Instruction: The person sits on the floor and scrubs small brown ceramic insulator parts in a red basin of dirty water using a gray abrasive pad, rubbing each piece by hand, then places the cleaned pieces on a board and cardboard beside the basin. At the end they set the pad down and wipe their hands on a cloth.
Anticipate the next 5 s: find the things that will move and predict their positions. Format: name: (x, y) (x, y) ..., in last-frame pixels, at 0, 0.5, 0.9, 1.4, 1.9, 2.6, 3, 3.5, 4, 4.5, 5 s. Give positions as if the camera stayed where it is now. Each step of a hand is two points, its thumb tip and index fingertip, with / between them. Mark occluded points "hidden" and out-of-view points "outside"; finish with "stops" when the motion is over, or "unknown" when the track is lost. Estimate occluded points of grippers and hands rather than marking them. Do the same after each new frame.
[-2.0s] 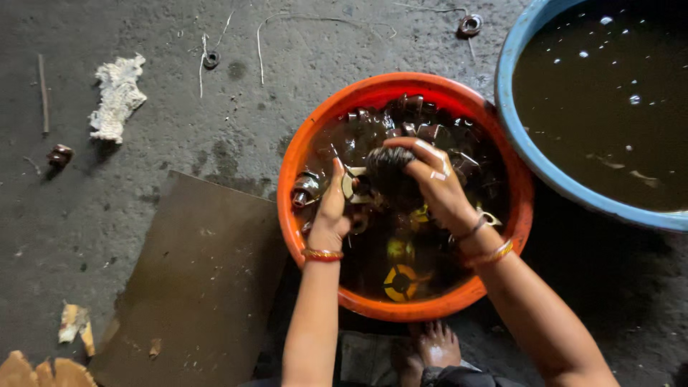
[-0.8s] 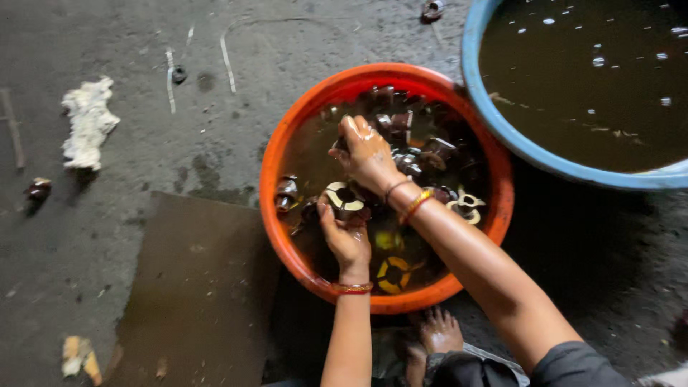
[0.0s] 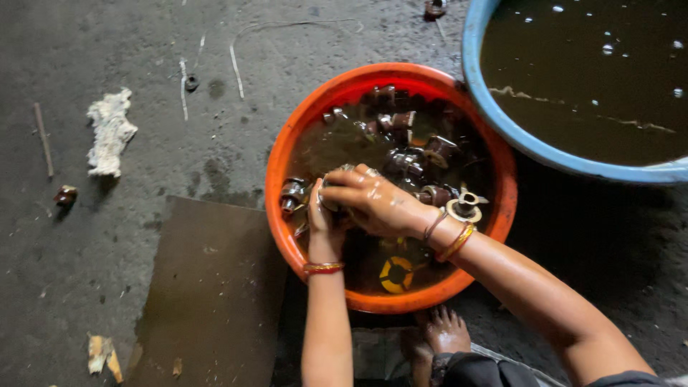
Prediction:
gray abrasive scrubbing pad: (335, 200) (355, 195) (373, 180) (373, 177) (362, 133) (335, 140) (352, 186) (353, 173) (332, 146) (317, 163) (336, 173)
brown ceramic insulator with slotted white face: (329, 204) (341, 203) (367, 186) (366, 187) (303, 190) (326, 155) (346, 196) (345, 196) (324, 191) (314, 174) (333, 178)
left hand: (317, 179)/(341, 177) (329, 183)/(350, 186) (347, 181)/(356, 174) (345, 172)/(362, 174) (278, 186)/(292, 165) (313, 128)/(333, 127) (336, 174)/(328, 156) (324, 173)/(344, 175) (312, 178)/(313, 175) (305, 164)/(323, 155) (326, 173)/(346, 163)
right hand: (349, 212)/(325, 196) (365, 208)/(337, 176) (371, 195)/(359, 173) (373, 189)/(369, 166) (343, 161)/(332, 152) (347, 148)/(329, 130) (354, 186)/(340, 168) (357, 189)/(350, 173) (343, 167)/(332, 148) (328, 179)/(316, 166) (339, 166)/(340, 162)

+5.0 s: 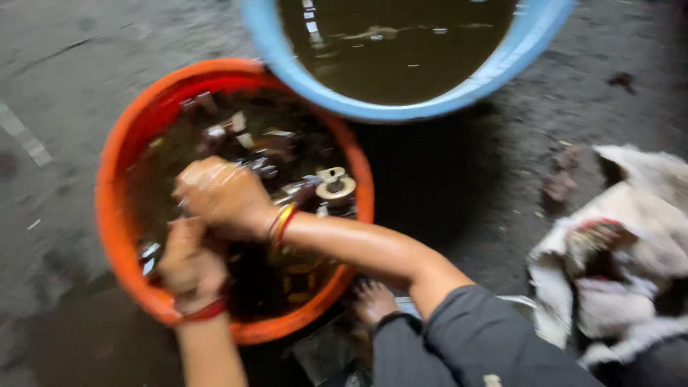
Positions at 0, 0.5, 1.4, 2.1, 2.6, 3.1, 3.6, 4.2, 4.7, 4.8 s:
gray abrasive scrubbing pad: (198, 202) (226, 199) hidden (220, 160) (211, 201) (232, 223) (236, 189) (237, 205) (231, 217) (236, 227)
brown ceramic insulator with slotted white face: (188, 215) (207, 215) hidden outside stops
brown ceramic insulator with slotted white face: hidden hidden hidden hidden (230, 248) (235, 229) (222, 228) (203, 241) (211, 221) (213, 216)
left hand: (178, 212)/(200, 189) (217, 220)/(181, 194) (181, 365)/(177, 382) (256, 237)/(241, 211) (210, 253)/(211, 238) (243, 226)/(232, 209) (199, 244)/(221, 215) (177, 253)/(187, 231) (206, 237)/(198, 222) (197, 232)/(194, 216)
right hand: (188, 198)/(190, 192) (216, 181)/(218, 199) (237, 188)/(257, 181) (229, 174)/(213, 150) (216, 184)/(198, 189) (227, 245)/(223, 215) (223, 199)/(221, 195) (227, 219)/(221, 200) (216, 239)/(218, 215) (222, 244)/(221, 217)

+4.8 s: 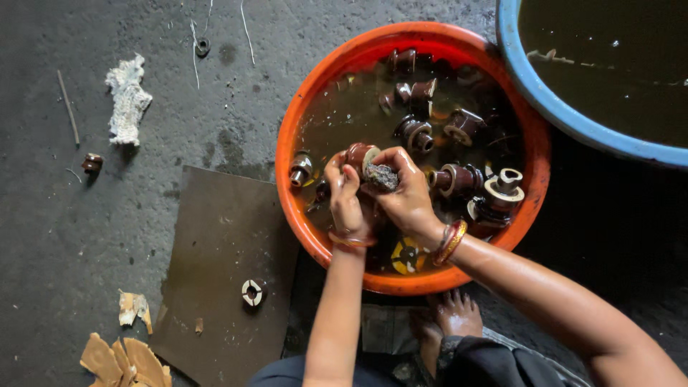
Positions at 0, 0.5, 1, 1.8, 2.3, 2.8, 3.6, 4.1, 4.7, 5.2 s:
gray abrasive scrubbing pad: (382, 177) (370, 180) (364, 177) (374, 125) (369, 162) (371, 157) (369, 167) (376, 153) (373, 164) (380, 158)
brown ceramic insulator with slotted white face: (363, 159) (354, 167) (354, 164) (362, 185) (362, 161) (368, 162) (366, 169) (368, 157) (368, 166) (376, 162)
left hand: (347, 166)/(348, 152) (336, 164)/(358, 148) (337, 162)/(368, 160) (345, 191)/(355, 172) (343, 158)/(369, 144) (336, 160)/(366, 135) (335, 161)/(365, 142) (343, 165)/(362, 136) (339, 159)/(376, 136) (343, 164)/(378, 140)
right hand: (363, 186)/(374, 162) (366, 194)/(361, 158) (375, 187)/(353, 162) (370, 151)/(361, 134) (366, 179)/(370, 153) (386, 181)/(378, 168) (388, 192)/(372, 176) (402, 179)/(373, 158) (395, 178)/(376, 164) (417, 174)/(383, 165)

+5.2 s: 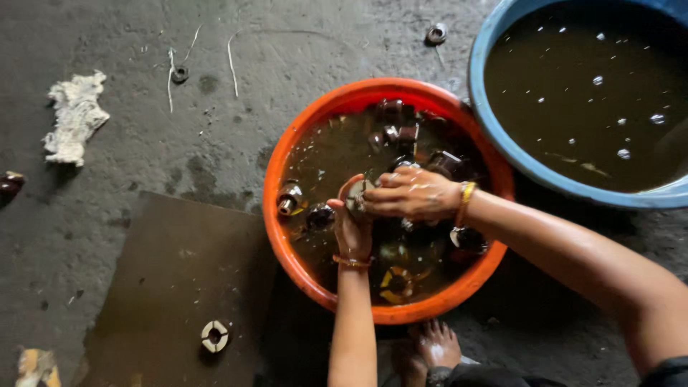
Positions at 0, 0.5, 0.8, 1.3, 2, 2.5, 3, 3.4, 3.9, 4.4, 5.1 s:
gray abrasive scrubbing pad: (368, 196) (382, 163) (406, 176) (390, 178) (365, 181) (390, 178) (413, 175) (386, 192) (402, 184) (401, 192) (389, 198)
brown ceramic insulator with slotted white face: (359, 200) (349, 215) (338, 207) (333, 201) (327, 194) (333, 215) (336, 206) (361, 200) (365, 205) stops
left hand: (330, 199)/(361, 180) (314, 211)/(351, 201) (311, 211)/(324, 196) (337, 171)/(330, 159) (306, 175)/(337, 175) (306, 200)/(343, 197) (308, 203)/(338, 191) (331, 200)/(357, 187) (335, 189)/(367, 190) (343, 194)/(369, 186) (330, 201)/(358, 186)
right hand: (400, 211)/(371, 201) (392, 187)/(388, 173) (366, 191)/(353, 167) (363, 206)/(358, 198) (379, 175)/(363, 160) (397, 211)/(398, 208) (388, 221)/(390, 218) (392, 202)/(389, 185) (382, 235)/(369, 211) (373, 231)/(366, 207) (375, 230)/(366, 205)

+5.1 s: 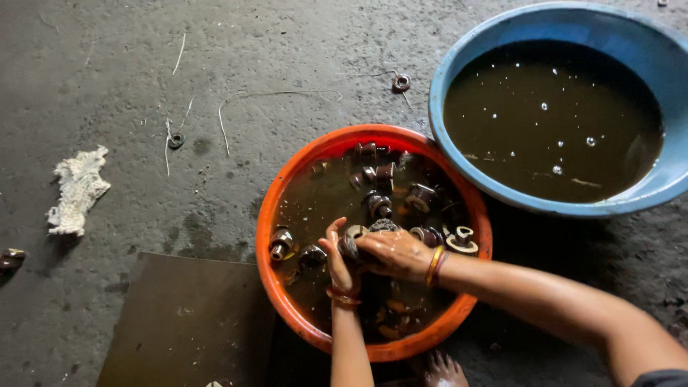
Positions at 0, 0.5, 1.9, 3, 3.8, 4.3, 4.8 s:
gray abrasive scrubbing pad: (376, 231) (372, 236) (369, 240) (361, 244) (373, 246) (363, 244) (345, 263)
brown ceramic insulator with slotted white face: (353, 242) (347, 241) (353, 243) (322, 200) (346, 256) (349, 251) (341, 257)
left hand: (320, 240)/(347, 224) (321, 249)/(345, 225) (330, 236)/(354, 226) (333, 214)/(322, 198) (324, 233)/(351, 246) (326, 229)/(356, 234) (316, 245)/(343, 244)
right hand: (367, 264)/(355, 240) (358, 262)/(353, 236) (359, 266)/(353, 243) (376, 257)/(370, 243) (367, 283)/(354, 264) (371, 266)/(353, 254) (366, 275)/(350, 258)

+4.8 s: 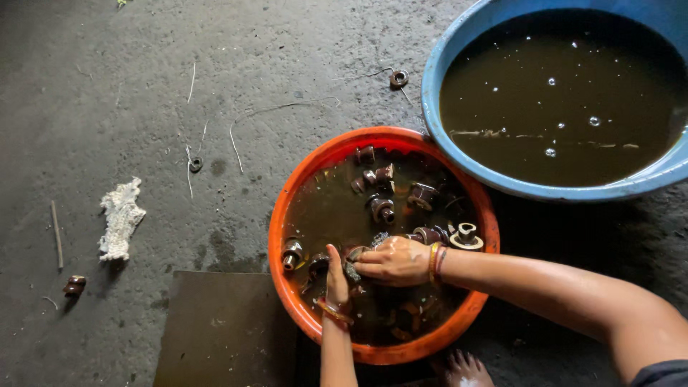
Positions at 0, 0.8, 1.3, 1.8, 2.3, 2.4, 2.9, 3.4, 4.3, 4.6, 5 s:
gray abrasive scrubbing pad: (355, 269) (369, 232) (362, 244) (368, 249) (370, 246) (363, 242) (319, 197) (325, 234) (383, 249) (383, 249) (392, 241)
brown ceramic insulator with slotted white face: (355, 261) (315, 218) (343, 213) (346, 251) (345, 254) (343, 253) (325, 276) (338, 274) (349, 271) hidden hidden
left hand: (328, 251)/(357, 248) (327, 214)/(312, 210) (349, 225)/(346, 205) (320, 231)/(347, 232) (327, 237)/(358, 238) (323, 241)/(352, 238) (304, 272)/(319, 265) (322, 274)/(332, 262) (334, 265)/(359, 249) (353, 268)/(346, 253) (344, 271)/(364, 253)
right hand: (377, 278)/(359, 263) (377, 251)/(371, 233) (370, 254)/(370, 244) (356, 273)/(348, 251) (365, 276)/(346, 260) (365, 273)/(349, 260) (321, 210)/(320, 201) (336, 230)/(317, 231) (345, 277)/(351, 267) (347, 267)/(354, 260) (351, 261)/(356, 254)

